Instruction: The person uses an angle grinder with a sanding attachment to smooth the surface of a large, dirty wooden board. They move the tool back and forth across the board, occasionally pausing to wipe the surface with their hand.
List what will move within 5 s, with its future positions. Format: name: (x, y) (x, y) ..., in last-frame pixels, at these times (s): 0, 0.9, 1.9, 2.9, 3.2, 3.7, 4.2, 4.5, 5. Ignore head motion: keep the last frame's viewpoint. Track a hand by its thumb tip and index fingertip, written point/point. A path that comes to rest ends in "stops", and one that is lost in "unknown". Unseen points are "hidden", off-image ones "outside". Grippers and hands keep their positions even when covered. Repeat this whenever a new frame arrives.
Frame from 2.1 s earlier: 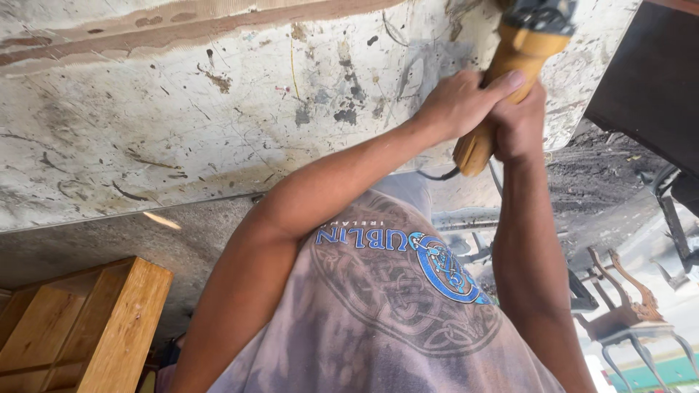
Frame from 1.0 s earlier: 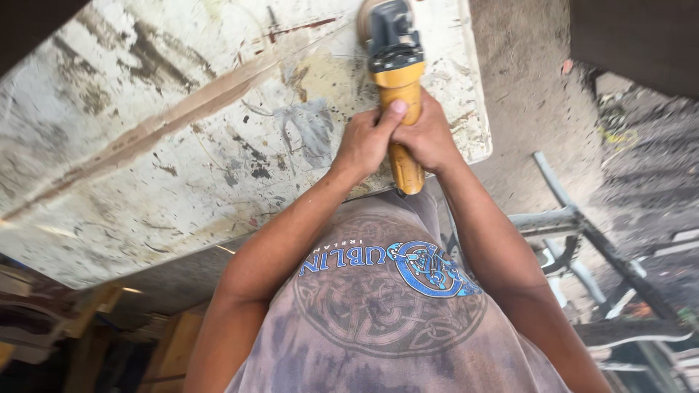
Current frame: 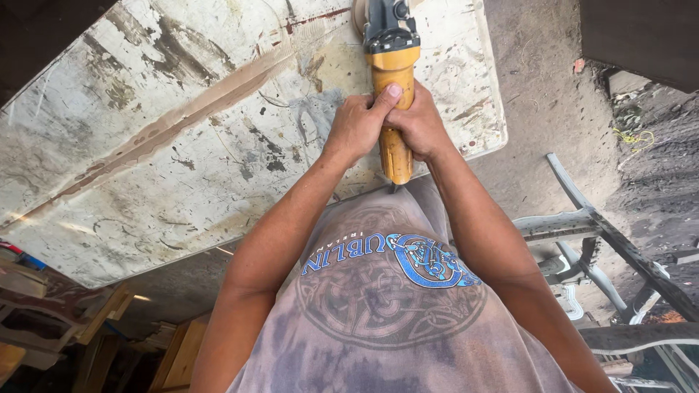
yellow angle grinder: (393, 76) (334, 114) (329, 108) (427, 203) (452, 265) (393, 305) (327, 318) (313, 314) (318, 312)
left hand: (397, 87)/(389, 113) (330, 125)/(344, 133) (328, 120)/(333, 135) (313, 227)/(325, 205) (325, 236)/(313, 191) (395, 266)/(393, 226) (352, 216)/(355, 171) (335, 190)/(333, 144) (315, 175)/(319, 143)
right hand: (383, 113)/(382, 87) (326, 145)/(327, 118) (324, 140)/(323, 119) (403, 209)/(414, 193) (433, 273)/(441, 263) (393, 302)/(389, 296) (334, 312)/(330, 305) (318, 307)/(314, 301) (320, 303)/(317, 297)

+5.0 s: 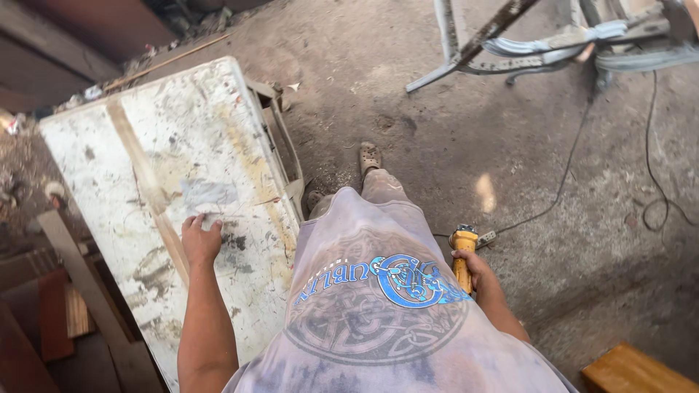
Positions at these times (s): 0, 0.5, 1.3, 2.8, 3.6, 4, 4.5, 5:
yellow angle grinder: (464, 255) (464, 210) (436, 105) (168, 68) (158, 128) (143, 106) (169, 133) (162, 73)
left hand: (223, 209)/(202, 200) (308, 313)/(313, 301) (380, 247)/(378, 244) (253, 88)/(223, 66) (236, 136)/(209, 122) (226, 121)/(198, 105) (246, 141)/(218, 127) (233, 93)/(203, 71)
right hand: (447, 248)/(448, 252) (451, 210)/(453, 214) (423, 124)/(430, 129) (180, 80)/(181, 89) (169, 139)/(174, 141) (159, 120)/(161, 122) (180, 144)/(187, 149) (175, 86)/(178, 97)

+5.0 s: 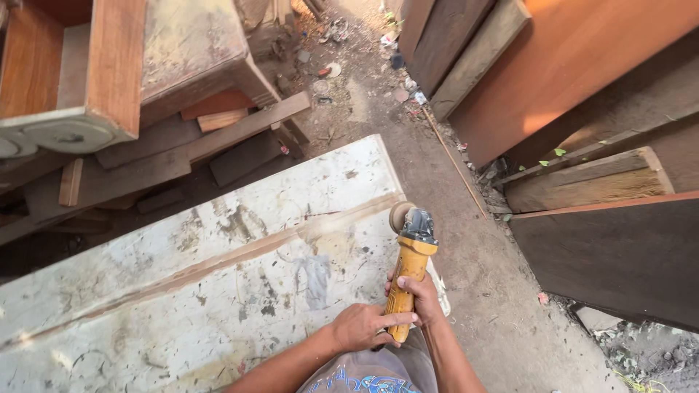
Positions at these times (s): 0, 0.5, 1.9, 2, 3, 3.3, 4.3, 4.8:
yellow angle grinder: (412, 266) (398, 260) (325, 252) (334, 252) (396, 238) (381, 240) (354, 248) (318, 264)
left hand: (397, 345)/(415, 319) (391, 336)/(405, 307) (317, 257)/(346, 266) (327, 256)/(355, 268) (391, 240)/(401, 261) (376, 241)/(384, 259) (350, 248)/(358, 267) (313, 266)/(327, 277)
right hand: (400, 279)/(394, 269) (389, 271)/(385, 260) (317, 277)/(322, 262) (327, 275)/(331, 260) (385, 256)/(386, 247) (369, 253)/(373, 242) (344, 264)/(347, 251) (311, 282)/(317, 265)

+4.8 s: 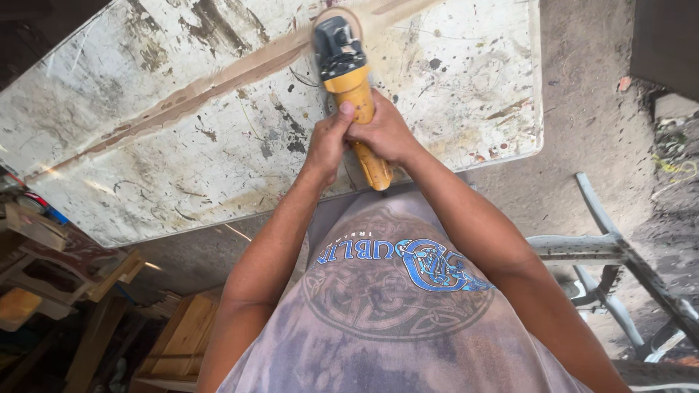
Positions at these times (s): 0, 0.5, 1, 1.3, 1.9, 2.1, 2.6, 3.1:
yellow angle grinder: (354, 98) (481, 42) (441, 59) (403, 77) (335, 105) (330, 122) (479, 54) (361, 121)
left hand: (348, 106)/(367, 113) (475, 44)/(471, 70) (440, 61)/(438, 86) (401, 81)/(405, 105) (327, 113)/(348, 124) (326, 122)/(348, 126) (472, 56)/(463, 80) (333, 151)/(336, 137)
right hand: (349, 130)/(352, 100) (457, 73)/(464, 45) (424, 93)/(427, 63) (390, 111)/(391, 84) (328, 137)/(326, 110) (328, 144)/(333, 117) (458, 80)/(458, 60) (356, 157)/(361, 133)

